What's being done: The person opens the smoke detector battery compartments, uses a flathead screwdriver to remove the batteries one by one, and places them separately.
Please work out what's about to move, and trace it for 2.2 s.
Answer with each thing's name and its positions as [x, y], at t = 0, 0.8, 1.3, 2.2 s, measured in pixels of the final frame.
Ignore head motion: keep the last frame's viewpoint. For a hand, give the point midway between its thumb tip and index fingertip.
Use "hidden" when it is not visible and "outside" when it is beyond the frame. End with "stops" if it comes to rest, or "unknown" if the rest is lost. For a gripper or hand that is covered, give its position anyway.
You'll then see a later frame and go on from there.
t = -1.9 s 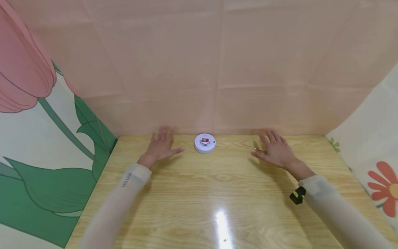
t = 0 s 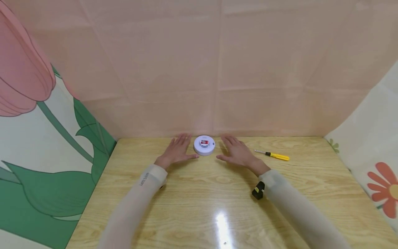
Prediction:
left hand: [201, 145] [206, 145] [207, 144] [211, 145]
right hand: [227, 146] [219, 146] stops

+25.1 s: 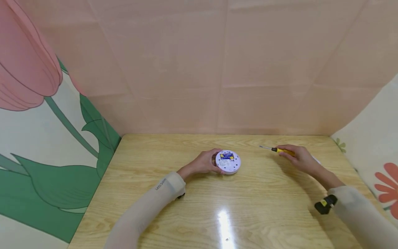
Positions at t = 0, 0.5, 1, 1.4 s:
yellow-handled flathead screwdriver: [279, 150] [272, 149] [265, 149] [260, 149]
right hand: [286, 151] [279, 150] [272, 149] [267, 150]

